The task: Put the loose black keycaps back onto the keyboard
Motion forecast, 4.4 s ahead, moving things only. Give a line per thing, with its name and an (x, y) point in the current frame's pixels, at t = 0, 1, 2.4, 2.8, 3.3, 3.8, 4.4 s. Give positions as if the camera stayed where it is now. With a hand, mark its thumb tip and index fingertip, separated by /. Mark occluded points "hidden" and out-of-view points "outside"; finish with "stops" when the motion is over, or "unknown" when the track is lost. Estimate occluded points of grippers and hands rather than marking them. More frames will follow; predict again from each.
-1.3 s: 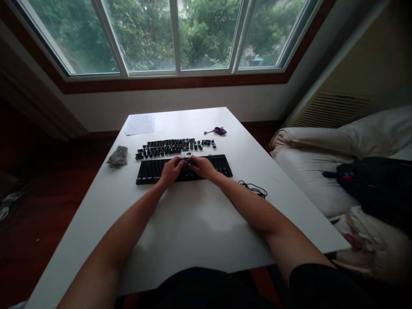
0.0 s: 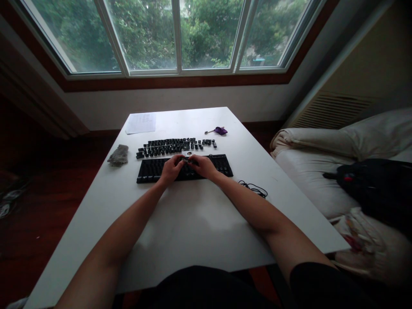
keycap puller with dark handle: (189, 161) (191, 158) (209, 141) (211, 139) (220, 134) (218, 135) (213, 138)
black keycap: (185, 159) (186, 159) (203, 141) (205, 140) (215, 131) (213, 133) (209, 137)
left hand: (184, 162)/(185, 158) (184, 161)/(185, 157) (186, 163)/(187, 160) (185, 164)/(188, 162) (186, 165)/(188, 164) (187, 167)/(190, 165) (189, 170)/(191, 169)
right hand: (189, 165)/(188, 161) (191, 162)/(191, 156) (207, 145)/(207, 142) (208, 142)/(209, 140) (216, 136)/(218, 134) (214, 139)/(215, 138) (212, 142)/(213, 140)

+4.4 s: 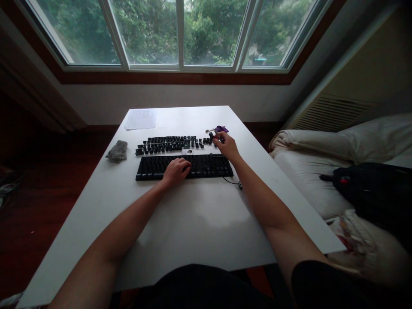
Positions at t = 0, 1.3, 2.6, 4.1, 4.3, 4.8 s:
keycap puller with dark handle: (216, 136) (187, 147) (207, 150) (211, 154) (211, 154) (214, 153)
black keycap: (211, 136) hidden (187, 149) stops
right hand: (214, 141)/(215, 139) (188, 149)/(187, 145) (206, 148)/(205, 150) (212, 153)/(210, 155) (213, 153)/(211, 155) (216, 150)/(214, 151)

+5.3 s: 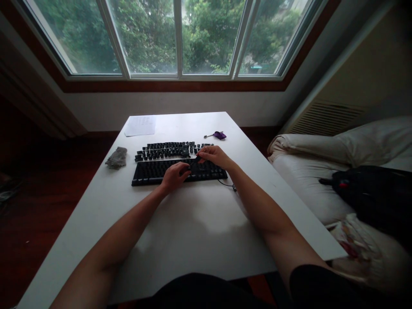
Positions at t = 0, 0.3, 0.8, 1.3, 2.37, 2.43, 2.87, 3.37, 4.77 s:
keycap puller with dark handle: (198, 158) (194, 158) (191, 155) (190, 160) (190, 160) (190, 160) (193, 159) (192, 161) (188, 165)
black keycap: (194, 161) (188, 163) (185, 159) (185, 162) (185, 162) (185, 162) (183, 162) (178, 160) (182, 163)
left hand: (189, 172)/(190, 168) (187, 169)/(188, 165) (185, 166)/(184, 161) (186, 167)/(185, 164) (183, 167)/(185, 164) (183, 166)/(185, 164) (183, 164)/(186, 164) (180, 164)/(178, 161) (182, 164)/(183, 162)
right hand: (200, 155)/(198, 156) (199, 153)/(197, 154) (197, 152)/(195, 153) (190, 160)/(190, 159) (190, 161)/(189, 159) (191, 160)/(190, 159) (194, 156)/(194, 162) (192, 159)/(191, 163) (185, 169)/(185, 164)

